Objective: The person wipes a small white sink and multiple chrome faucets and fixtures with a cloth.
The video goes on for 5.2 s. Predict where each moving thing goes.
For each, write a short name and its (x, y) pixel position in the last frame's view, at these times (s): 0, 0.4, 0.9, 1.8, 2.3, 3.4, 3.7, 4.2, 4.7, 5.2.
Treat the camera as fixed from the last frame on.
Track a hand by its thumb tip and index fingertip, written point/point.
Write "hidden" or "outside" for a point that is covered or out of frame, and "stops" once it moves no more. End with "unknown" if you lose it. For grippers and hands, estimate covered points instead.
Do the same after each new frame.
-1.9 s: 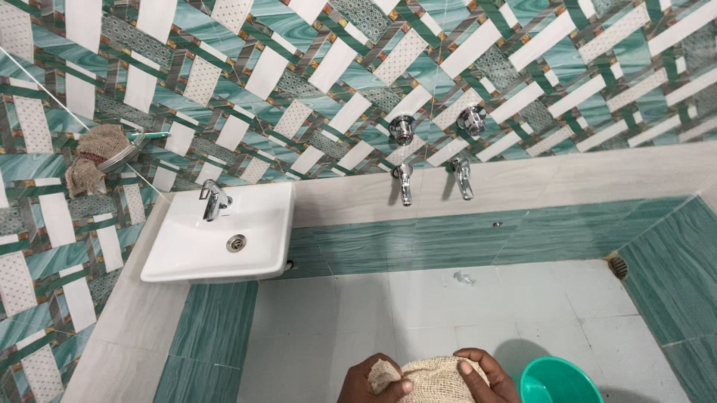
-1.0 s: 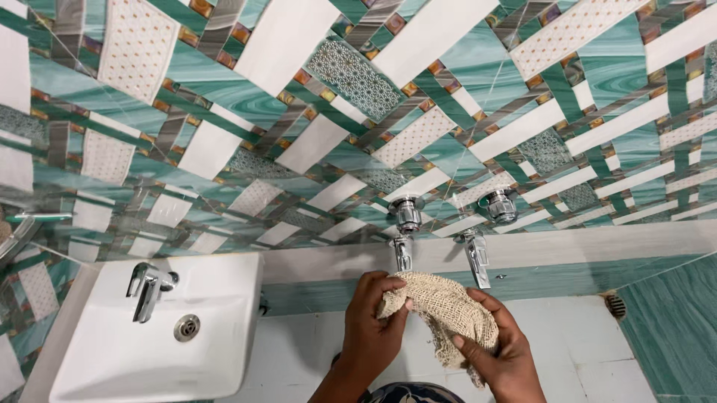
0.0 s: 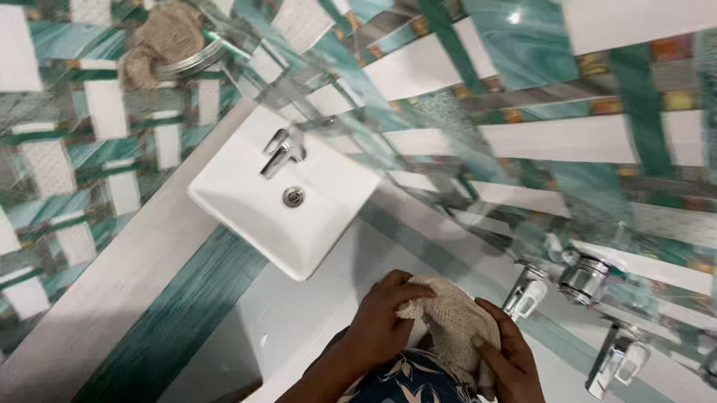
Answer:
beige woven cleaning cloth: (454, 322) (404, 278) (355, 230) (360, 224) (367, 224) (377, 213) (376, 220) (390, 178) (390, 172) (383, 173)
left hand: (407, 321)/(432, 298) (376, 270)/(354, 233) (362, 275)/(372, 237) (315, 214)/(321, 199) (314, 208)/(319, 197) (318, 208)/(320, 203) (323, 210)/(322, 205) (339, 225)/(334, 214) (342, 213)/(338, 206) (342, 209)/(338, 204)
right hand: (479, 335)/(478, 304) (435, 270)/(433, 251) (377, 225)/(384, 221) (341, 234)/(349, 222) (348, 238)/(352, 220) (364, 230)/(367, 215) (365, 235)/(367, 219) (389, 206)/(392, 184) (378, 192)/(366, 179) (371, 199)/(363, 186)

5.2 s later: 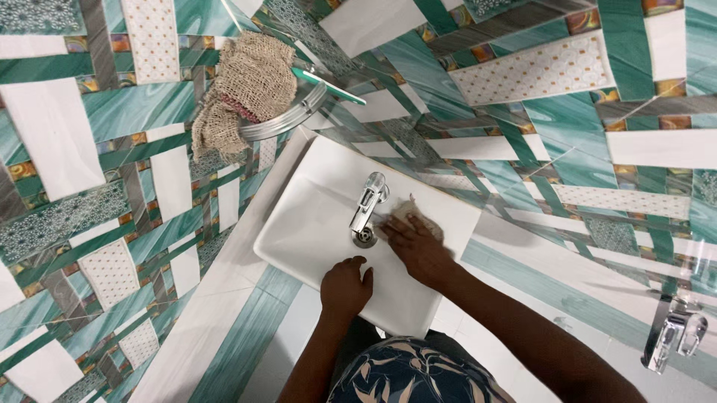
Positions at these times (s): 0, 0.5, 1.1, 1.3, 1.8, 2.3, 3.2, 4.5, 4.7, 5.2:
beige woven cleaning cloth: (409, 222) (409, 215) (416, 214) (449, 217) (441, 221) (418, 293) (348, 290) (259, 233) (273, 234) (297, 223)
left hand: (370, 271)/(363, 262) (370, 271)/(362, 263) (371, 270)/(364, 263) (372, 270)/(364, 263) (377, 275)/(374, 274) (375, 272)/(372, 272) (320, 303)/(307, 283) (246, 232)/(254, 219) (259, 235)/(265, 221) (278, 212)/(285, 201)
right hand: (400, 253)/(389, 238) (412, 228)/(410, 205) (419, 237)/(418, 213) (448, 238)/(454, 213) (437, 246)/(442, 226) (413, 314)/(411, 296) (354, 297)/(354, 279) (264, 250)/(249, 221) (283, 257)/(269, 227) (290, 248)/(297, 220)

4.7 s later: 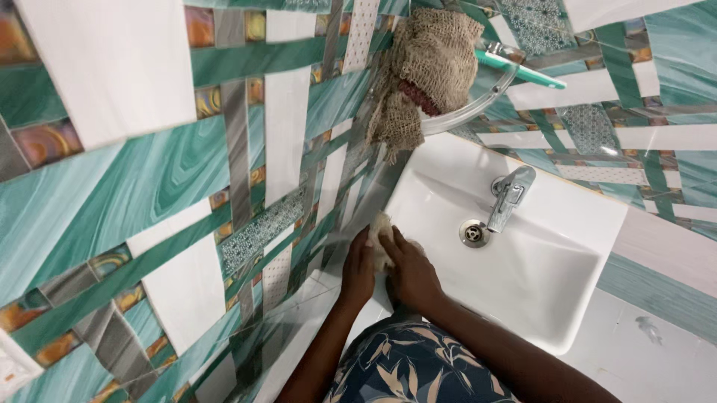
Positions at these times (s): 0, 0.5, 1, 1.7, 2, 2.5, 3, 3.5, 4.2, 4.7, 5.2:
beige woven cleaning cloth: (382, 241) (399, 229) (404, 210) (402, 222) (388, 197) (417, 188) (425, 172) (449, 181) (424, 234) (418, 247) (446, 256)
left hand: (364, 240)/(363, 224) (385, 217)/(385, 204) (390, 222)/(386, 203) (389, 222)/(383, 202) (385, 218)/(371, 198) (391, 222)/(379, 200) (391, 224)/(381, 205) (392, 221)/(382, 203) stops
right hand: (391, 267)/(378, 233) (391, 256)/(398, 226) (396, 240)/(412, 206) (402, 243)/(411, 214) (393, 215)/(395, 184) (403, 209)/(411, 175) (417, 193)/(437, 162) (436, 202)/(464, 173) (401, 245)/(416, 213) (412, 252)/(416, 241) (444, 269)/(441, 250)

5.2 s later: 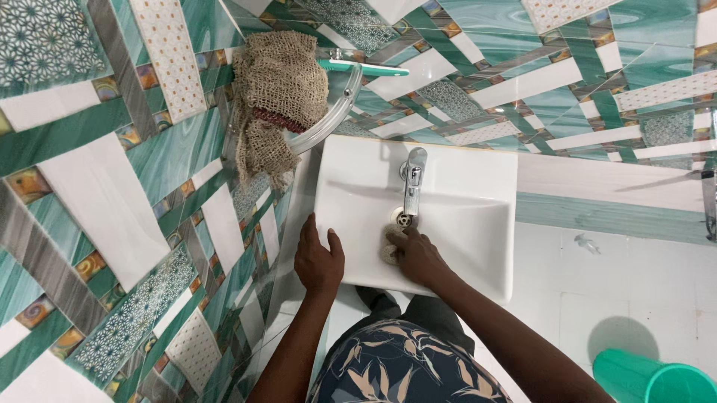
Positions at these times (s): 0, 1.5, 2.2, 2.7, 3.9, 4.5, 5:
beige woven cleaning cloth: (392, 242) (366, 297) (442, 277) (488, 247) (500, 220) (513, 168) (477, 183)
left hand: (330, 231)/(311, 214) (354, 244)/(359, 227) (384, 262)/(378, 243) (428, 272)/(429, 261) (443, 259)/(430, 242) (448, 254)/(434, 242) (455, 251)/(444, 243)
right hand: (395, 256)/(386, 239) (381, 304)/(374, 294) (444, 294)/(446, 279) (481, 266)/(492, 247) (508, 241)/(500, 222) (515, 186)/(512, 160) (471, 204)/(463, 181)

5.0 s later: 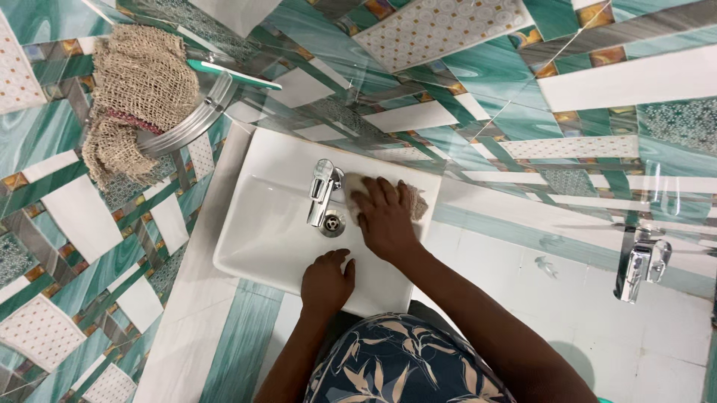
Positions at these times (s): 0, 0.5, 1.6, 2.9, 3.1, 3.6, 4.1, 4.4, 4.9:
beige woven cleaning cloth: (375, 197) (371, 204) (307, 178) (344, 195) (337, 179) (341, 184) (336, 187) (334, 196) (337, 218)
left hand: (352, 262)/(346, 253) (350, 261)/(345, 254) (310, 194)/(316, 187) (312, 191)/(317, 169) (315, 192)/(320, 172) (320, 191)/(323, 172) (316, 190)/(320, 171) stops
right hand: (367, 217)/(361, 194) (375, 223)/(362, 205) (310, 180)/(304, 154) (357, 201)/(348, 176) (351, 185)/(340, 156) (354, 193)/(341, 156) (349, 212)/(341, 170) (350, 219)/(342, 178) (352, 228)/(337, 191)

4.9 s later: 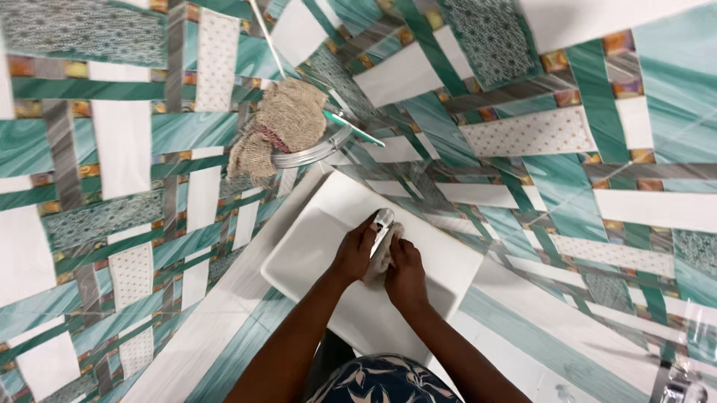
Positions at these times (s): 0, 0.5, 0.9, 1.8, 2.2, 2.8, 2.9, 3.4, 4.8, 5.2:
beige woven cleaning cloth: (384, 252) (384, 258) (407, 227) (392, 236) (376, 259) (416, 225) (395, 229) (398, 229) (418, 231) (409, 243)
right hand: (394, 265)/(391, 229) (394, 267)/(390, 233) (410, 248)/(412, 215) (401, 259)/(398, 225) (386, 272)/(377, 237) (414, 246)/(418, 210) (394, 250)/(404, 210) (402, 233)/(399, 213) (414, 252)/(417, 221) (391, 243)/(395, 221)

